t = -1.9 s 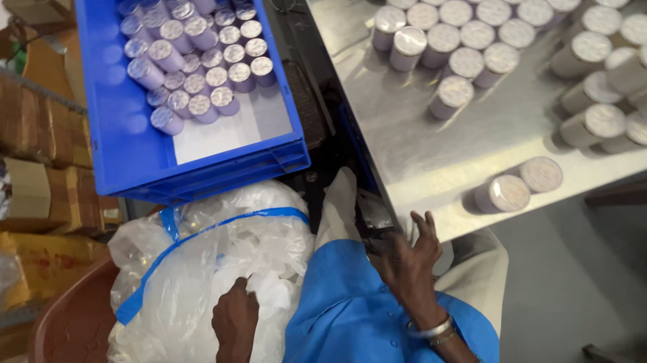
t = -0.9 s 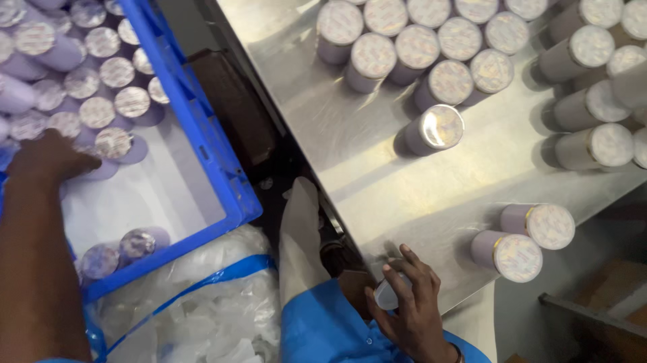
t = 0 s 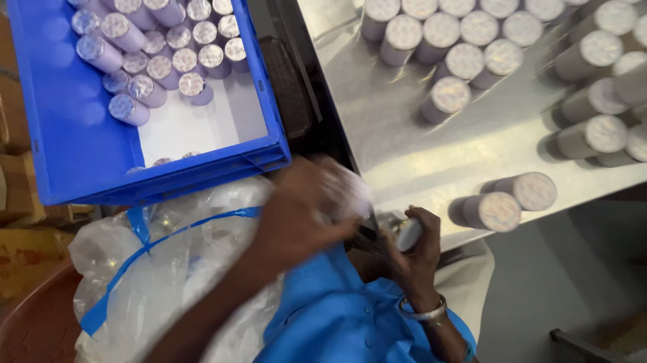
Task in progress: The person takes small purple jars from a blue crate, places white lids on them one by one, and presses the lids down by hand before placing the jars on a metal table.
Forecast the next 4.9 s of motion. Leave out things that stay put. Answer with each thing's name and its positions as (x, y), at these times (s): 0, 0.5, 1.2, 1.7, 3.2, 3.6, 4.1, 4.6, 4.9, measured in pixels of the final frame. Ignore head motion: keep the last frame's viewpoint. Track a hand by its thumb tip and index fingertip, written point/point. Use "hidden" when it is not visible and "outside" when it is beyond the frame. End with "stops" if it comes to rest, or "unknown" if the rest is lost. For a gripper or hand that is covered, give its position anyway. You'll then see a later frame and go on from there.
small purple jar: (346, 194) (415, 215) (422, 231) (430, 239) (429, 238) (431, 235) (435, 239) (430, 240) (437, 279)
white lid with gold rim: (404, 233) (428, 230) (424, 225) (431, 232) (429, 232) (431, 229) (432, 234) (430, 231) (458, 269)
left hand: (352, 220)/(338, 191) (393, 235)/(402, 189) (420, 223)/(413, 201) (404, 223)/(414, 201) (421, 239)/(408, 212) (425, 238)/(413, 206) (423, 221)/(426, 211) (427, 262)/(415, 211) (449, 305)/(437, 247)
right hand: (385, 231)/(412, 209) (401, 244)/(439, 197) (409, 249)/(429, 195) (413, 251)/(433, 203) (444, 228)/(439, 210) (446, 225)/(440, 205) (443, 225)/(446, 215) (450, 223)/(434, 209) (479, 263)/(461, 243)

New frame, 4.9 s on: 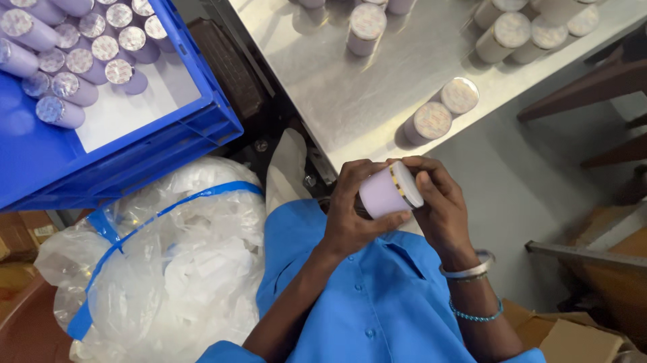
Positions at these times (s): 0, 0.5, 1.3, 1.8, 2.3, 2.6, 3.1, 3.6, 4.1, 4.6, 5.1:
small purple jar: (385, 192) (415, 241) (391, 220) (413, 188) (481, 137) (406, 74) (417, 29) (427, 123) (420, 194) (415, 210) (403, 204)
white lid with gold rim: (406, 185) (450, 242) (411, 226) (438, 191) (498, 139) (411, 66) (422, 20) (462, 120) (465, 188) (452, 202) (438, 201)
left hand: (405, 218)/(382, 167) (430, 297)/(401, 202) (376, 201)/(373, 171) (375, 189)/(365, 161) (298, 217)/(305, 238) (331, 220)/(335, 219) (306, 222)/(310, 233) (330, 214)/(319, 184) (401, 244)/(340, 146) (395, 243)/(330, 171) (399, 251)/(336, 164)
right hand: (423, 174)/(406, 163) (443, 274)/(447, 201) (396, 256)/(416, 202) (419, 199)/(441, 170) (467, 153)/(505, 110) (400, 85)/(413, 48) (419, 44)/outside (439, 159)/(451, 93) (430, 243)/(456, 179) (434, 256)/(448, 188) (428, 246)/(442, 206)

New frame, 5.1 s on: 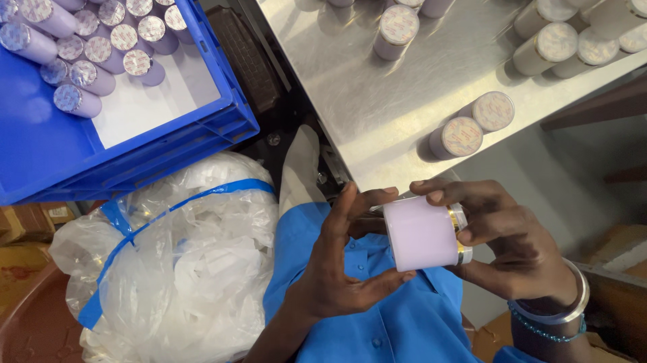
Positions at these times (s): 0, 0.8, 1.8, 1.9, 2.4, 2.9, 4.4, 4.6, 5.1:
blue plastic crate: (119, 99) (119, 99) (83, 115) (84, 120) (70, 124) (93, 91) (136, 74) (133, 72) (139, 67)
small purple jar: (422, 233) (393, 37) stops
white lid with gold rim: (460, 232) (397, 30) stops
left hand: (411, 275)/(351, 186) (281, 227)/(293, 230) (208, 138)/(187, 127) (200, 148)/(178, 135) (111, 216)/(92, 201) (41, 216)/(37, 202) (128, 154)/(114, 135) (133, 151)/(116, 144) (138, 148)/(126, 145)
right hand: (442, 272)/(464, 238) (358, 114)/(347, 57) (265, 309)/(153, 291) (239, 315)/(108, 300) (249, 143)/(222, 99) (223, 29)/(192, 11) (322, 219)/(316, 214) (318, 214)/(312, 207) (236, 85)/(207, 60)

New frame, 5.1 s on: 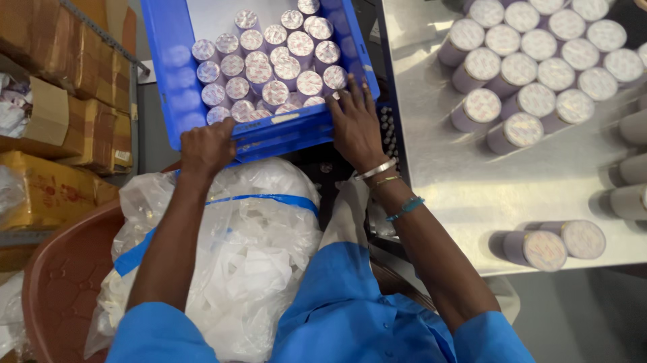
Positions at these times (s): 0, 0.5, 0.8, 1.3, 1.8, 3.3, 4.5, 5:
blue plastic crate: (261, 71) (260, 78) (252, 79) (256, 83) (254, 88) (243, 140) stops
left hand: (233, 139)/(225, 134) (243, 168)/(246, 168) (246, 175)/(250, 173) (245, 176)/(250, 171) (225, 137)/(221, 126) (294, 264)/(282, 279) (288, 277)/(285, 264) (292, 289)/(287, 276)
right hand: (345, 119)/(331, 91) (331, 146)/(327, 145) (329, 157)/(326, 153) (328, 157)/(323, 151) (344, 115)/(336, 92) (408, 312)/(410, 303) stops

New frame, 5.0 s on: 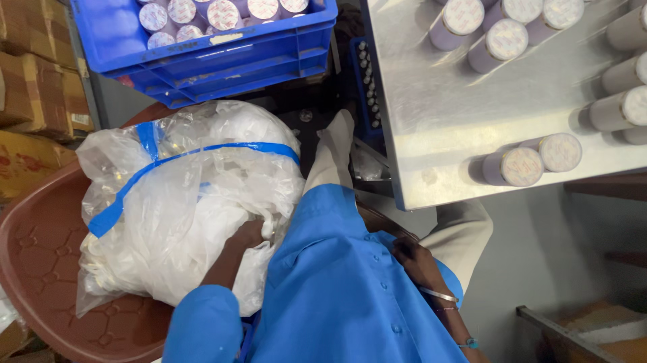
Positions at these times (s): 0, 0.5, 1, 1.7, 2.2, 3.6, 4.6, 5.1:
small purple jar: outside outside outside outside (452, 103) (450, 169) (456, 193) (502, 256)
white lid with gold rim: hidden hidden (343, 207) (377, 243) (382, 239) (440, 173) (441, 180) (485, 248)
left hand: (276, 239)/(270, 227) (263, 235)/(268, 198) (263, 121)/(246, 74) (197, 9)/outside (380, 168)/(397, 101) (435, 172)/(432, 149) (427, 158)/(437, 159) (443, 208)/(455, 201)
right hand: (395, 250)/(396, 242) (370, 237)/(368, 223) (331, 225)/(333, 187) (371, 251)/(374, 231) (377, 247)/(379, 227) (459, 171)/(448, 158) (431, 197)/(465, 159) (454, 272)/(483, 214)

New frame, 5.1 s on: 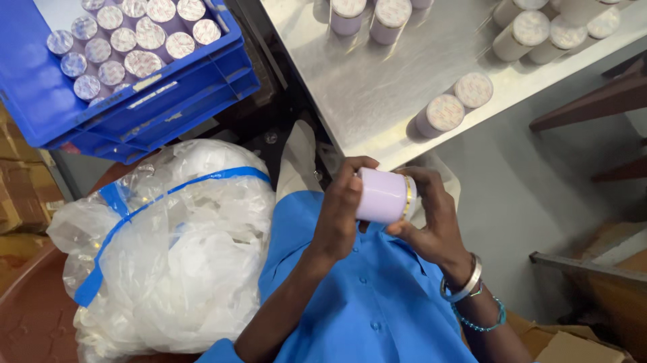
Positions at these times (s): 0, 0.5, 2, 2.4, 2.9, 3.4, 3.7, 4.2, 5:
small purple jar: (382, 196) (395, 214) (407, 231) (384, 209) (367, 212) (372, 210) (308, 96) (312, 9) (312, 9)
white lid with gold rim: (409, 199) (421, 211) (422, 234) (405, 210) (384, 210) (384, 195) (311, 89) (310, 1) (310, 1)
left hand: (353, 176)/(373, 167) (385, 203)/(387, 182) (403, 211)/(402, 208) (369, 194)/(387, 195) (359, 200)/(368, 199) (377, 230)/(382, 179) (328, 109)/(298, 73) (297, 114)/(270, 95) (260, 267)/(248, 246)
right hand: (387, 229)/(403, 171) (422, 233)/(407, 189) (436, 229)/(414, 213) (405, 216)/(413, 187) (386, 204)/(383, 199) (376, 197)/(386, 192) (396, 205)/(387, 206) (392, 254)/(395, 249) (371, 265)/(374, 256)

